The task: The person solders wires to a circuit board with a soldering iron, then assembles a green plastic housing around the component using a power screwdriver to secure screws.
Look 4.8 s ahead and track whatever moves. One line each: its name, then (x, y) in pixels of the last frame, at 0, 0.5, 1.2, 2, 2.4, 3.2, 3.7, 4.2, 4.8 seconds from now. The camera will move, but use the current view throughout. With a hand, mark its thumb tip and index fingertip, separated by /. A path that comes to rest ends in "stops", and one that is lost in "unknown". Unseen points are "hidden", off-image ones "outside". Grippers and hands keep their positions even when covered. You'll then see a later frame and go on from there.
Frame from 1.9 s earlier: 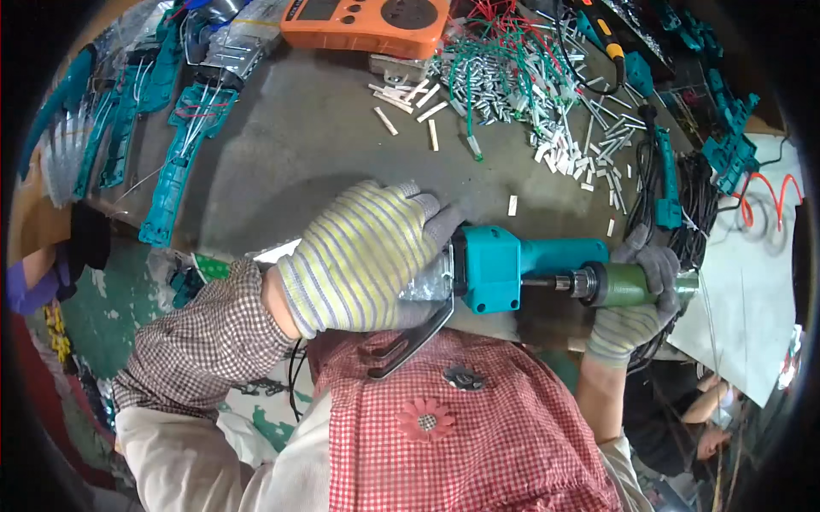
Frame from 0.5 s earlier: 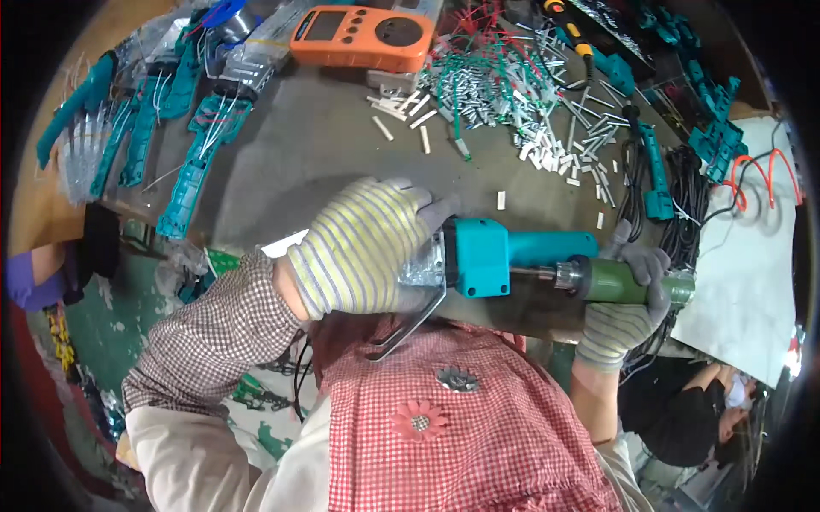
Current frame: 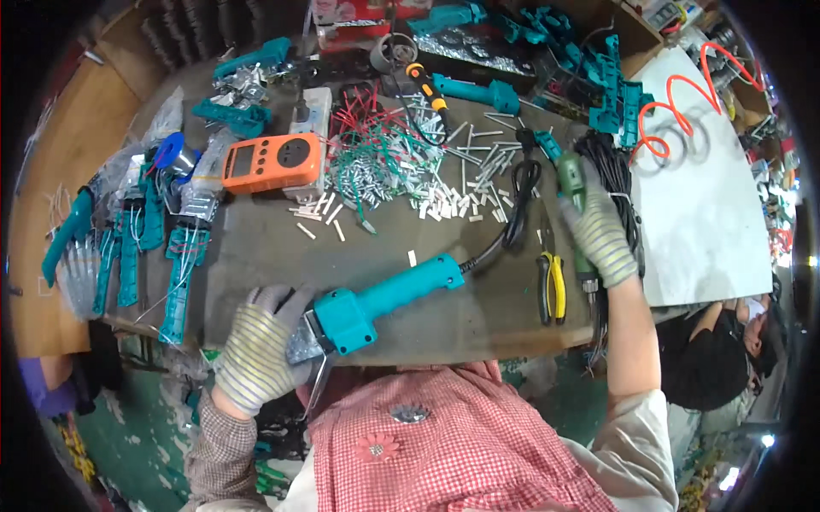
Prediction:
assembled teal electric iron with black cord: (346, 320) (342, 322) (227, 477) hidden hidden hidden hidden hidden hidden
green power screwdriver: (577, 205) hidden hidden (559, 219) stops
iron with open teal handle and exposed wires: (190, 243) (190, 243) (190, 243) (190, 243) (190, 243) (190, 243) (206, 252) (304, 320) (399, 304)
strand of solder wire: hidden hidden hidden (158, 303) (158, 303) (151, 351) (150, 384) (184, 262) (184, 262)
left hand: (311, 360)/(308, 291) (304, 363)/(292, 307) (153, 495)/(153, 493) (244, 445)/(239, 436) (128, 340)/(117, 335) (194, 305)/(197, 307) (101, 302)/(120, 298) (156, 325)/(126, 291) (367, 331)/(368, 305)
right hand: (565, 199)/(580, 162) (509, 162)/(527, 133) (221, 429)/(195, 393) (356, 315)/(346, 293) (407, 316)/(394, 296) (267, 340)/(256, 318) (203, 304)/(217, 282) (393, 341)/(361, 321) (470, 270)/(466, 259)

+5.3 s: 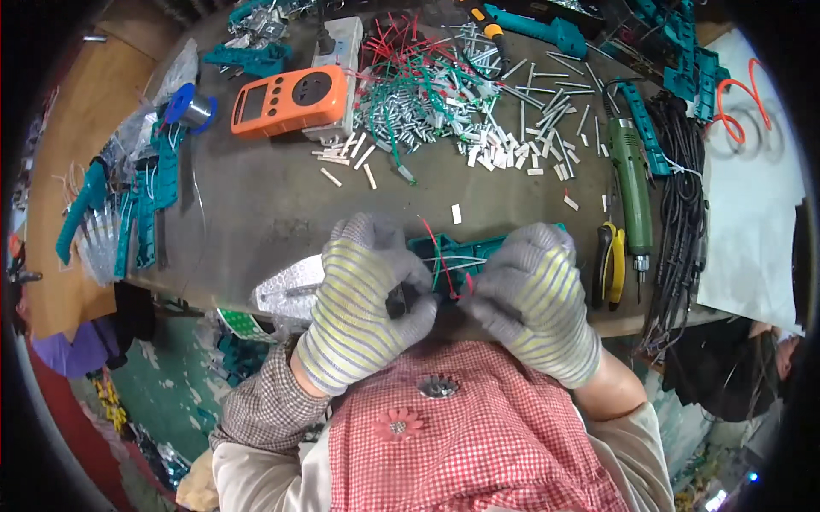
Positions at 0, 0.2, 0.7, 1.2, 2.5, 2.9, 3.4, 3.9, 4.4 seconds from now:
iron with open teal handle and exposed wires: (442, 266) (447, 259) (451, 261) (453, 252) (460, 257) (462, 254) (464, 253) (468, 252) (456, 263)
left hand: (425, 308)/(416, 285) (437, 312)/(434, 289) (417, 270)/(410, 256) (428, 274)/(433, 253) (449, 291)/(448, 284) (455, 291)/(446, 285) (452, 296)/(443, 284) (446, 293)/(439, 276) (445, 284)/(441, 270)
right hand: (469, 303)/(481, 288) (452, 320)/(464, 302) (449, 325)/(436, 311) (441, 283)/(454, 267) (479, 301)/(487, 292) (478, 297)/(491, 293) (485, 286)/(492, 302) (483, 296)/(493, 282) (539, 157)/(551, 152)

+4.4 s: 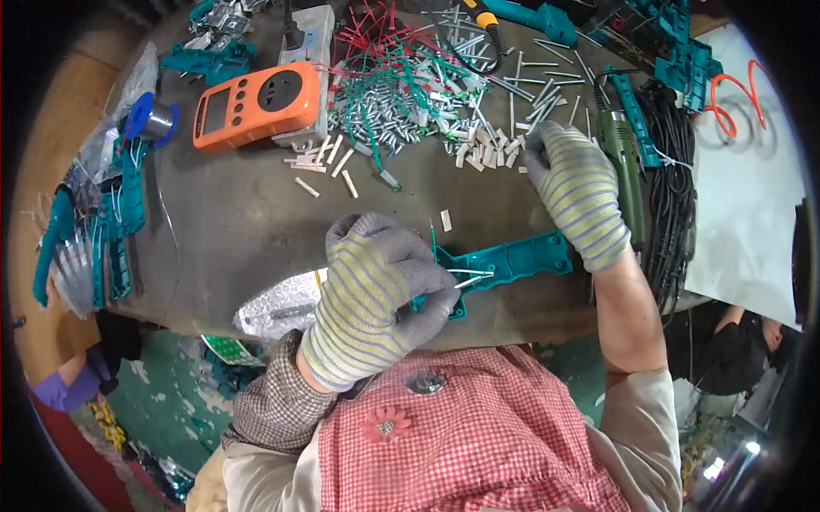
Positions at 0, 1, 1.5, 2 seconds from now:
small white insulating sleeve: (524, 169) (483, 276) (450, 296) (441, 285)
left hand: (439, 300)/(435, 287) (436, 301)/(432, 287) (454, 313)/(444, 294) (419, 304)/(415, 251)
right hand: (528, 153)/(541, 147) (496, 283)/(491, 264) (476, 294)/(480, 268) (707, 208)/(711, 198)

